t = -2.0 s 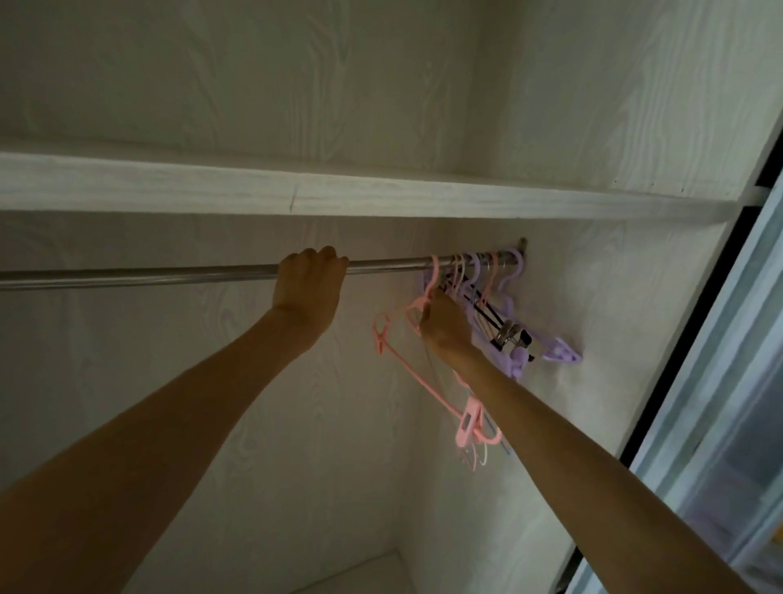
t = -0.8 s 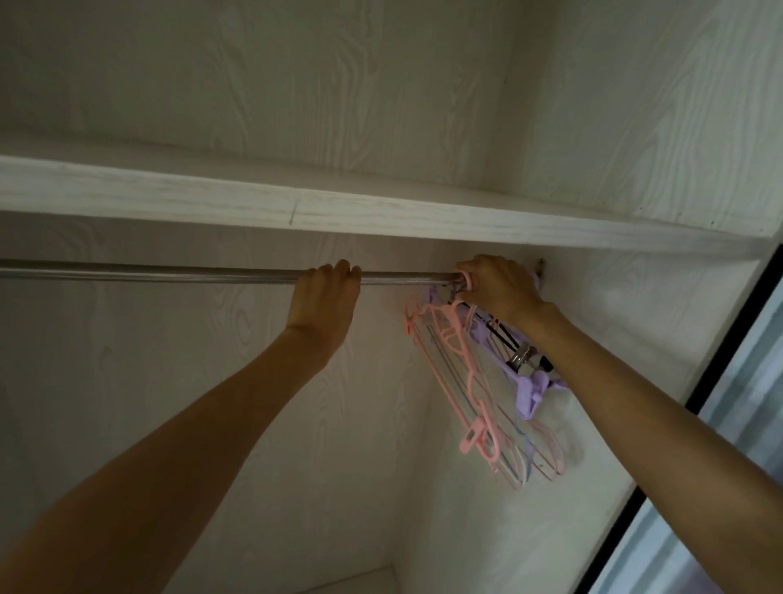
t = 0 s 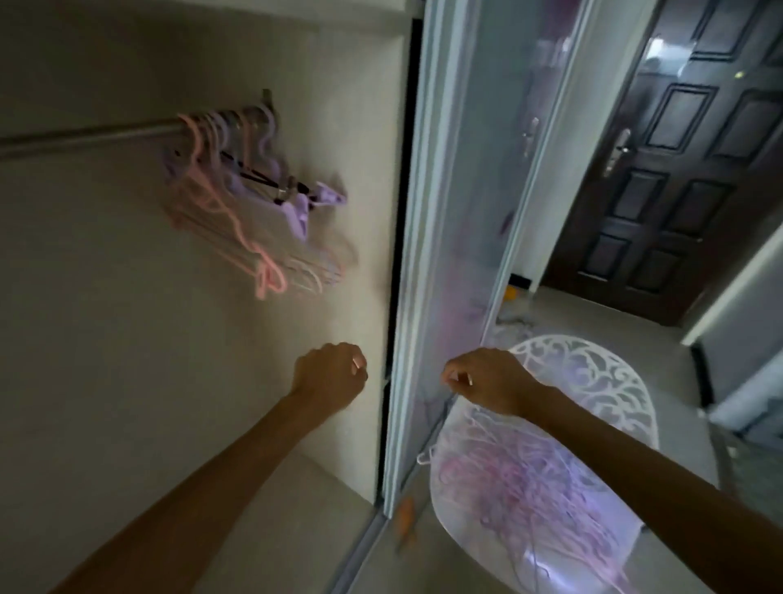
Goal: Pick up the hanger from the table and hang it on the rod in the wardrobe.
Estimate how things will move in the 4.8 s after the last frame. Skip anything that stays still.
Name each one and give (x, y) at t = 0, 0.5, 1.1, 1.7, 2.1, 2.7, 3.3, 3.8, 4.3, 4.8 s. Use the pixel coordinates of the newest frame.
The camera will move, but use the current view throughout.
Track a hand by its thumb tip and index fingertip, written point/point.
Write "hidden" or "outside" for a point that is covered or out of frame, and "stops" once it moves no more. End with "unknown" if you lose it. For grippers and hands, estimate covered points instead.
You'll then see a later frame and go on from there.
thin pink wire hanger: hidden hidden hidden hidden (553, 502) (553, 502) (546, 496) (521, 489) (521, 480) (540, 458)
white wire hanger: hidden hidden hidden hidden hidden hidden hidden hidden (510, 502) (529, 468)
white wire hanger: hidden hidden (527, 440) (526, 443) (534, 443) (548, 442) (558, 445) (554, 443) (562, 438) (562, 438)
left hand: (360, 365)/(365, 363) (529, 422)/(515, 420) (479, 450)/(473, 444) (453, 454)/(446, 461) (484, 471)/(458, 474) (511, 443)/(517, 446) (529, 476)/(523, 478) (514, 477)/(503, 491) (509, 474)/(496, 483) (502, 441)/(514, 455)
right hand: (449, 376)/(444, 381) (648, 470)/(638, 475) (567, 469)/(565, 462) (523, 466)/(522, 481) (547, 471)/(536, 468) (555, 478)/(558, 478) (564, 476)/(560, 477) (580, 479)/(586, 478) (570, 466)/(563, 472) (601, 432)/(604, 445)

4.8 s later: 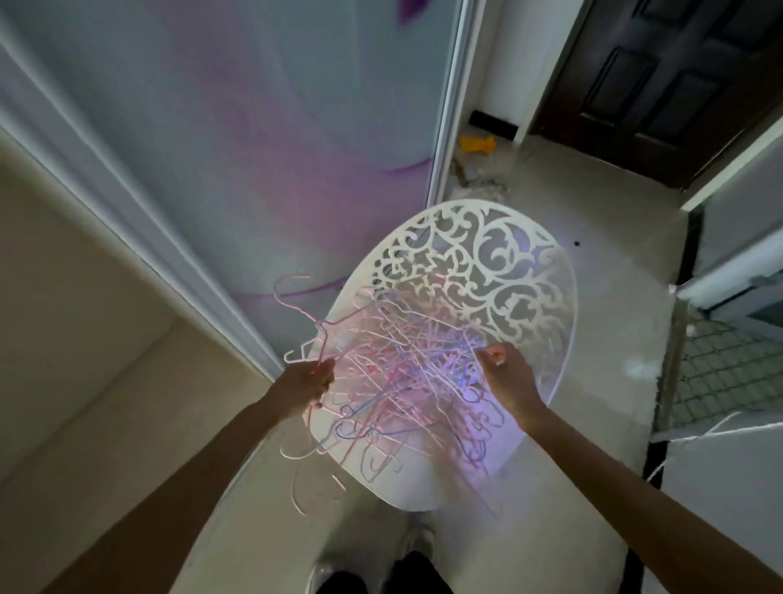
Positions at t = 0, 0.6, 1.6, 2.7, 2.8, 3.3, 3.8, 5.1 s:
thin pink wire hanger: (345, 398) (255, 561) outside hidden hidden hidden hidden outside
white wire hanger: (355, 398) (300, 450) (158, 488) outside outside outside hidden outside
left hand: (329, 362)/(331, 384) (255, 455)/(250, 506) outside unknown
right hand: (474, 350)/(479, 365) (357, 436)/(343, 445) (182, 502)/(166, 502) outside outside unknown

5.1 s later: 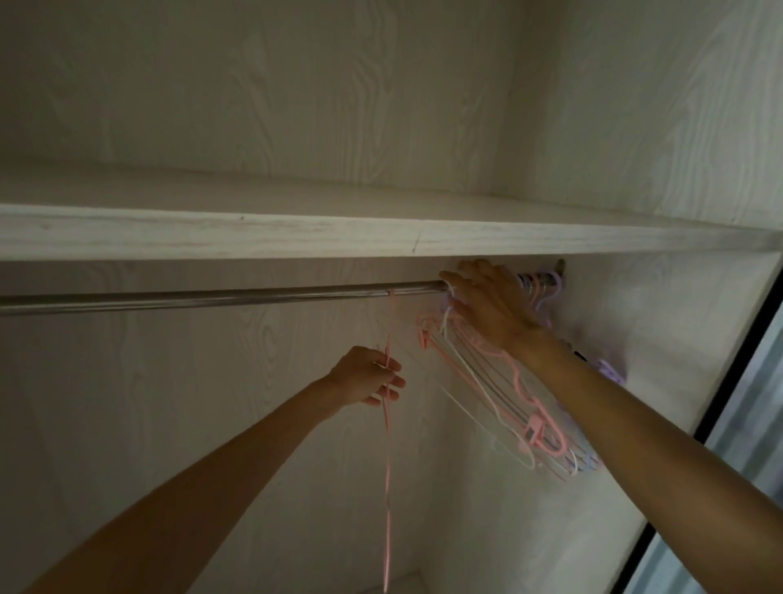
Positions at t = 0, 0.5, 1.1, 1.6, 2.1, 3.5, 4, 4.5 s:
thin pink wire hanger: (388, 459) (414, 461) (469, 456) (460, 400) (447, 395) (498, 377) hidden hidden
white wire hanger: (483, 386) (496, 384) (509, 407) (509, 407) (509, 407) (509, 407) hidden hidden
left hand: (394, 374)/(399, 371) (409, 372)/(413, 372) (472, 362)/(466, 379) (357, 310)/(380, 267) (367, 311)/(376, 273) outside outside outside
right hand: (456, 304)/(448, 277) (495, 295)/(489, 260) (472, 331)/(467, 354) (451, 311)/(444, 326) (446, 306)/(441, 280) outside outside outside

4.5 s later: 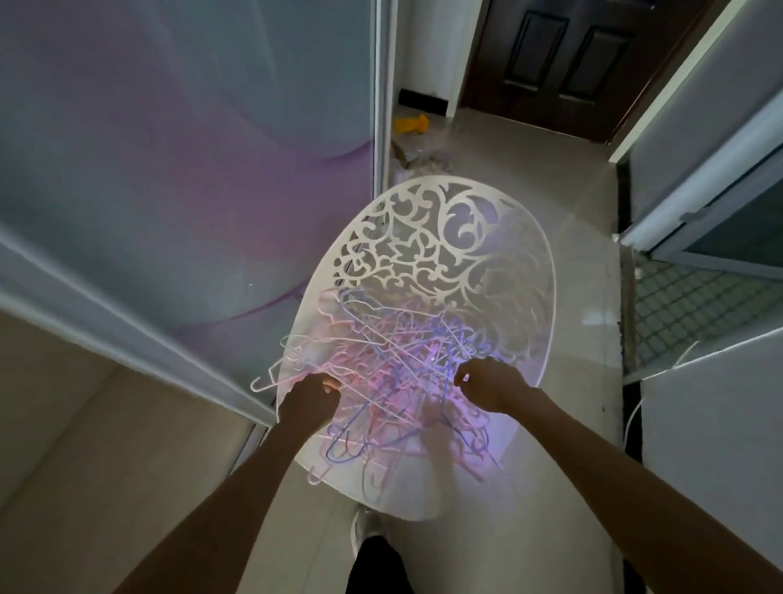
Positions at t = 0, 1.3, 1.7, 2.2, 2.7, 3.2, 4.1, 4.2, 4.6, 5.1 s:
white wire hanger: (410, 337) (413, 336) (405, 344) (402, 334) (377, 374) (401, 431) (374, 410) (372, 414) (363, 413) (353, 410)
white wire hanger: (361, 374) (389, 370) (387, 372) (381, 358) (351, 415) (386, 461) (367, 428) (365, 429) (356, 429) (345, 428)
left hand: (330, 390)/(339, 386) (363, 346)/(361, 349) unknown
right hand: (462, 382)/(453, 381) (436, 366)/(451, 325) (448, 391)/(453, 342) (475, 369)/(460, 309) (489, 349)/(431, 282) (485, 352)/(448, 267) (480, 408)/(494, 398) (471, 402)/(476, 402) (483, 397)/(473, 396) (488, 402)/(484, 381)

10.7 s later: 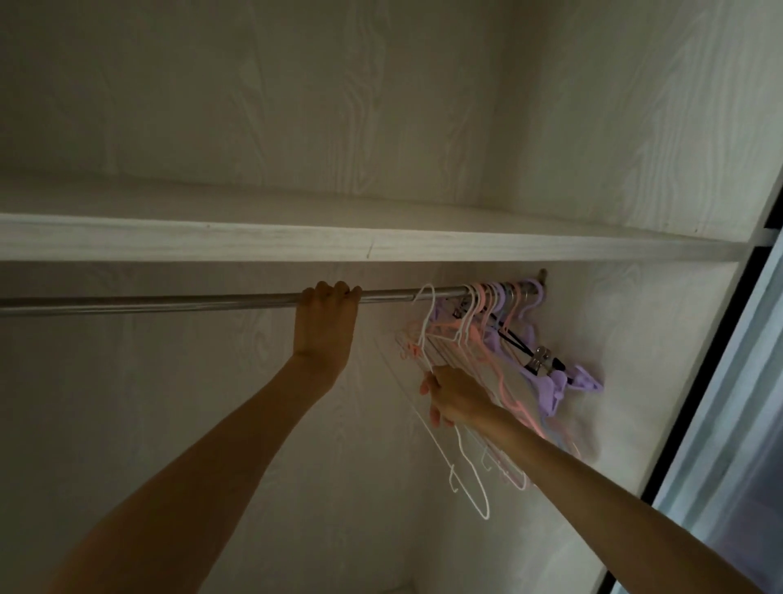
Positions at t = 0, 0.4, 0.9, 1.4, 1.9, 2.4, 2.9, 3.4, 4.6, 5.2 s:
white wire hanger: (440, 410) (434, 407) (437, 400) (469, 399) (465, 394) (465, 394) hidden hidden hidden hidden
left hand: (342, 313)/(351, 284) (343, 311)/(354, 279) (340, 317)/(351, 284) (336, 317)/(350, 283) (375, 402)/(387, 367) outside outside outside outside outside
right hand: (430, 376)/(423, 391) (427, 371)/(426, 380) (421, 309)/(420, 282) (461, 304)/(456, 284) (495, 417)/(487, 400) outside outside outside outside outside

